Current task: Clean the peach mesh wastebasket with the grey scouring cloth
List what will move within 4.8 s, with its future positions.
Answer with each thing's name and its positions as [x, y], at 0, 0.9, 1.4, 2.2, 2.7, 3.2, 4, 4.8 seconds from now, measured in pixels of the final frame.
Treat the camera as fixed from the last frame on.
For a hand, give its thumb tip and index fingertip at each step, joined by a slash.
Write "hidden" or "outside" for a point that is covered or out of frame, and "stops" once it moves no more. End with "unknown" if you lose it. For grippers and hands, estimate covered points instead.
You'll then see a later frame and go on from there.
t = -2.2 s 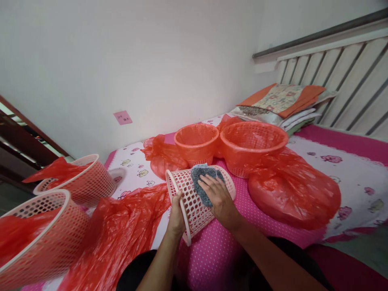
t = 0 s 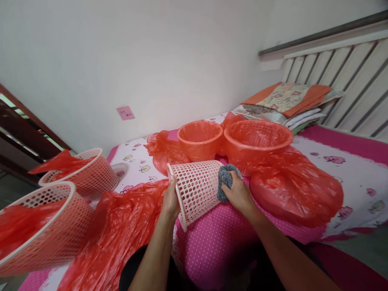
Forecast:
grey scouring cloth: [227, 181] [204, 184] [194, 195] [208, 205] [235, 204] [236, 197] [229, 180] [225, 176]
left hand: [174, 174]/[187, 174] [176, 175]/[191, 175] [177, 176]/[193, 175] [181, 176]/[190, 176] [180, 184]/[181, 185] [172, 185]/[176, 178] [173, 178]/[182, 176] [180, 182]/[186, 180]
right hand: [223, 182]/[224, 173] [208, 200]/[195, 182] [202, 211]/[183, 198] [210, 213]/[209, 219] [233, 195]/[230, 198] [235, 186]/[234, 190] [225, 178]/[227, 169] [222, 180]/[222, 167]

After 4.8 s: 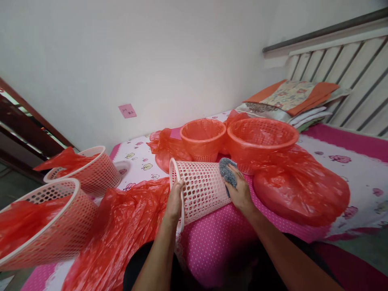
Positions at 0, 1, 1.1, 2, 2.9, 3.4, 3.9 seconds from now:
grey scouring cloth: [229, 174] [209, 182] [206, 184] [194, 200] [205, 232] [213, 254] [246, 169]
left hand: [184, 179]/[189, 178] [183, 176]/[195, 175] [185, 178]/[196, 177] [176, 175]/[189, 177] [178, 175]/[185, 176] [179, 180]/[184, 179] [179, 180]/[185, 178]
right hand: [225, 178]/[225, 165] [210, 200]/[202, 177] [207, 202]/[198, 179] [201, 220]/[182, 209] unknown

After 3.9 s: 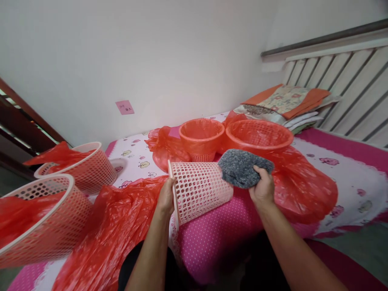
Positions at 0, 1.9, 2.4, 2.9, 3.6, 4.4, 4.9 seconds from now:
grey scouring cloth: [244, 168] [199, 185] [194, 193] [192, 199] [192, 205] [194, 227] [220, 228]
left hand: [178, 177]/[184, 176] [176, 173]/[188, 174] [175, 175]/[186, 175] [174, 171]/[185, 173] [173, 170]/[184, 172] [173, 173]/[182, 175] [173, 177]/[182, 178]
right hand: [254, 166]/[250, 163] [202, 204]/[186, 183] [201, 215]/[179, 197] [195, 219]/[178, 206] [195, 227]/[177, 213] [192, 245]/[188, 241] unknown

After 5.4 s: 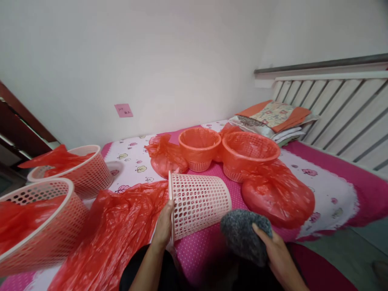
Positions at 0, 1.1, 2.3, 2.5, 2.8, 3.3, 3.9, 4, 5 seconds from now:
grey scouring cloth: [246, 235] [224, 192] [189, 201] [189, 204] [190, 209] [191, 216] [193, 229] [193, 232] [195, 246]
right hand: [252, 222]/[247, 220] [224, 205]/[220, 186] [187, 222]/[175, 201] [186, 225]/[175, 204] [188, 231]/[176, 211] [189, 240]/[177, 221] [196, 258]/[179, 238] [198, 260]/[179, 241] [201, 275]/[182, 258]

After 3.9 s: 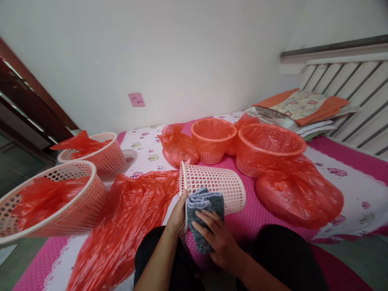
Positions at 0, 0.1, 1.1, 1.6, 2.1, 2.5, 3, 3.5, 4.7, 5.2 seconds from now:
grey scouring cloth: [205, 217] [205, 219] [205, 232] [214, 241] [217, 243] [219, 244] [273, 220] [245, 190] [226, 176] [201, 176]
left hand: [188, 189]/[204, 188] [188, 188]/[204, 188] [188, 189]/[199, 187] [188, 189]/[197, 187] [188, 190]/[197, 186] [188, 191]/[197, 189] [190, 194]/[197, 190] [190, 195]/[197, 190] [200, 208]/[201, 192] [199, 205]/[201, 192]
right hand: [208, 243]/[191, 223] [209, 245]/[192, 226] [211, 259]/[193, 241] [217, 265]/[206, 258] unknown

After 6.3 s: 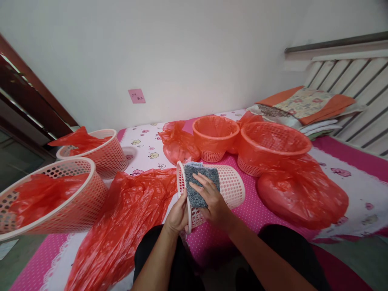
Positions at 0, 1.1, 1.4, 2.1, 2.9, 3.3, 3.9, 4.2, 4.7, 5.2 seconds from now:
grey scouring cloth: [201, 185] [206, 205] [206, 209] [207, 215] [207, 220] [207, 223] [207, 231] [205, 229] [223, 223] [255, 217]
left hand: [187, 188]/[196, 187] [189, 188]/[203, 185] [190, 188]/[204, 186] [189, 188]/[205, 187] [189, 187]/[204, 186] [189, 187]/[205, 186] [196, 195]/[201, 193] [196, 195]/[199, 190] [199, 196]/[199, 187] [195, 195]/[202, 193]
right hand: [196, 202]/[188, 182] [204, 228]/[193, 209] [206, 231]/[193, 212] [209, 238]/[194, 219] [211, 245]/[195, 225] [212, 250]/[194, 228] [216, 258]/[194, 238] [215, 258]/[192, 236] [225, 229]/[220, 222] [264, 204]/[261, 202]

